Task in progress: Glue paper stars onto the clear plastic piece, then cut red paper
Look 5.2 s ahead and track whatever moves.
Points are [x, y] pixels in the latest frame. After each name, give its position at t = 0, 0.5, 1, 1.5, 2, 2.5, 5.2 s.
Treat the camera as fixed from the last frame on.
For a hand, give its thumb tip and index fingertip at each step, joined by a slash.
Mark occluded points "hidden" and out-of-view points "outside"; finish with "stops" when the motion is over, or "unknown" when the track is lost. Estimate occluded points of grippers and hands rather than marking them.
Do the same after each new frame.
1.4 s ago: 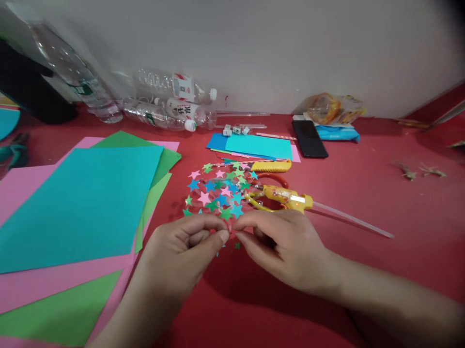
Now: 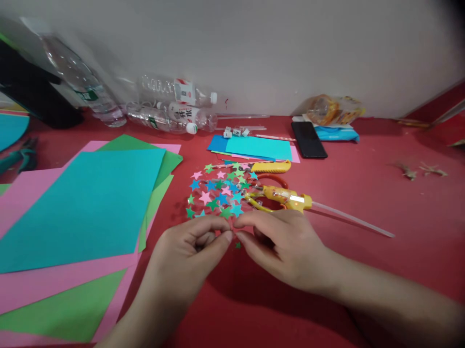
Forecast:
yellow hot glue gun: [287, 197] [287, 197] [287, 197] [287, 197] [287, 197] [287, 197] [300, 186]
left hand: [228, 233]/[231, 236] [226, 237]/[231, 235] [216, 233]/[223, 225] [215, 236]/[218, 225] [208, 237]/[208, 241] [257, 272]/[257, 272] [217, 216]/[216, 198]
right hand: [240, 234]/[234, 231] [239, 235]/[235, 234] [246, 229]/[239, 227] [248, 236]/[243, 237] [274, 212]/[266, 210] [265, 235]/[272, 241] [321, 194]/[320, 197]

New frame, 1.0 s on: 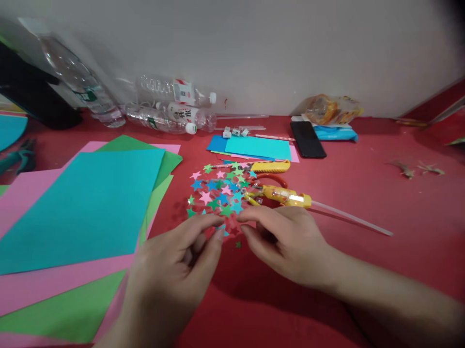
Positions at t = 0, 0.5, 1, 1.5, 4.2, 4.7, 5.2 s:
yellow hot glue gun: [286, 196] [286, 196] [286, 196] [286, 196] [300, 186] [307, 188] [307, 188]
stack of small turquoise, blue and pink papers: [255, 148] [255, 148] [255, 148] [255, 148] [255, 148] [255, 148] [241, 147]
left hand: [217, 232]/[223, 224] [215, 236]/[218, 225] [208, 237]/[209, 241] [257, 271]/[258, 271] [217, 216]/[216, 198] [202, 211]/[191, 187] [193, 207]/[185, 190]
right hand: [246, 229]/[239, 226] [248, 235]/[243, 237] [274, 211]/[266, 209] [265, 234]/[272, 240] [321, 193]/[320, 196] [265, 162]/[265, 158] [260, 159]/[258, 151]

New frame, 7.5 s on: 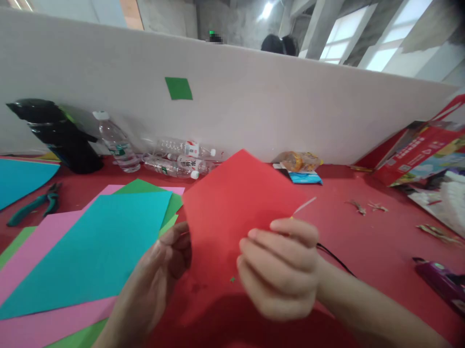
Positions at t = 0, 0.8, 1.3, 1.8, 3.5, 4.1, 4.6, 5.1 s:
clear plastic piece with paper stars: hidden [220, 230] [220, 230] [222, 235] [213, 214] stops
red paper sheet: [234, 213] [173, 216] [174, 215] [179, 216] [184, 204] [222, 289] [199, 323] [202, 347]
pink pencil: hidden hidden hidden hidden hidden [226, 191] [239, 148] [251, 301]
red and yellow scissors: hidden [246, 231] [247, 215] stops
yellow utility knife: [254, 206] [254, 206] [253, 199] [254, 201] [249, 197] [254, 198] stops
left hand: [181, 237]/[195, 226] [161, 243]/[155, 241] [161, 245]/[154, 241] [163, 246]/[164, 233] [163, 226]/[163, 211] [207, 275]/[212, 260] [188, 299]/[199, 288] [191, 309]/[201, 295]
right hand: [244, 251]/[246, 271] [245, 230]/[247, 224] [239, 219]/[239, 210] [256, 242]/[253, 236] [249, 198]/[249, 192] [219, 193]/[219, 186] [232, 156]/[229, 152] [250, 309]/[240, 310]

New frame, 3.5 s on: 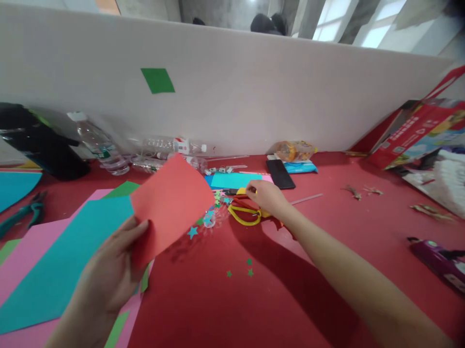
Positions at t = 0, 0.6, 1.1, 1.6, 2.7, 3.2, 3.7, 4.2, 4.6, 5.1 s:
red paper sheet: [173, 205] [217, 287] [196, 324] [199, 347] [223, 306] [220, 282] [222, 274] stops
pink pencil: hidden [220, 187] [226, 141] [249, 296] [273, 246] [289, 246] [280, 259] [264, 265] stops
left hand: [152, 229]/[150, 214] [201, 276]/[207, 259] [182, 301]/[194, 288] [186, 310]/[197, 294] [207, 300]/[210, 256] [209, 288]/[211, 258] unknown
right hand: [243, 192]/[243, 187] [212, 190]/[212, 183] [219, 150]/[216, 146] [247, 304]/[238, 305] [270, 254]/[262, 247] [276, 244]/[264, 239] [245, 257]/[244, 260] [226, 273]/[228, 268] [227, 276]/[228, 275] [225, 272]/[225, 276]

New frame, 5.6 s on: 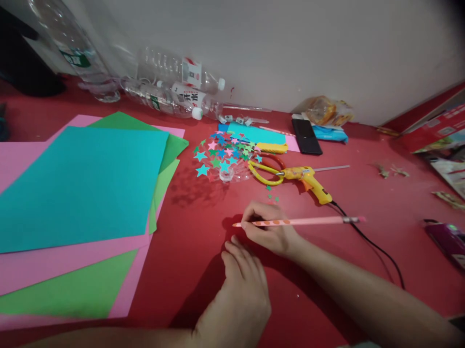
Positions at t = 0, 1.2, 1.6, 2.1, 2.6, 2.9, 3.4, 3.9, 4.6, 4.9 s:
pink pencil: [298, 222] [296, 225] [302, 226] [303, 226] [294, 230] [295, 231] [305, 232] [305, 235] [299, 204] [306, 223]
left hand: [256, 276]/[249, 250] [251, 273]/[247, 250] [251, 273]/[248, 247] [251, 275]/[248, 248] [252, 274]/[249, 248] [251, 274]/[248, 249] [251, 274]/[248, 247] [253, 274]/[249, 248] [251, 272]/[248, 246] [247, 271]/[246, 245]
right hand: [245, 224]/[248, 229] [244, 221]/[249, 226] [248, 227]/[252, 229] [247, 227]/[252, 230] [239, 227]/[243, 231] [239, 227]/[244, 231] [247, 224]/[252, 228] [246, 228]/[251, 231] [250, 206]/[253, 217] [252, 221]/[251, 221]

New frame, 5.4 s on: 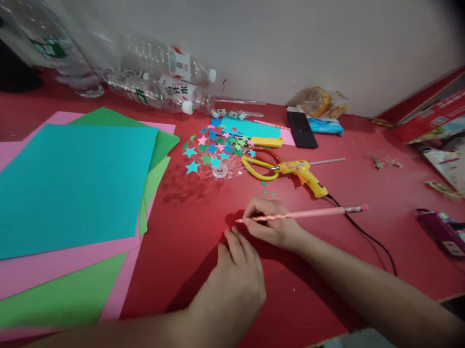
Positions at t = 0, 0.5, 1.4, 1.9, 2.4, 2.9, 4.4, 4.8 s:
pink pencil: [301, 215] [299, 210] [307, 212] [304, 215] [299, 223] [310, 219] [309, 210] [312, 215]
right hand: [246, 221]/[249, 225] [246, 215]/[250, 220] [251, 218]/[255, 222] [247, 219]/[251, 223] [241, 218]/[245, 224] [250, 214]/[254, 219] [255, 216]/[255, 216] [256, 215]/[258, 219]

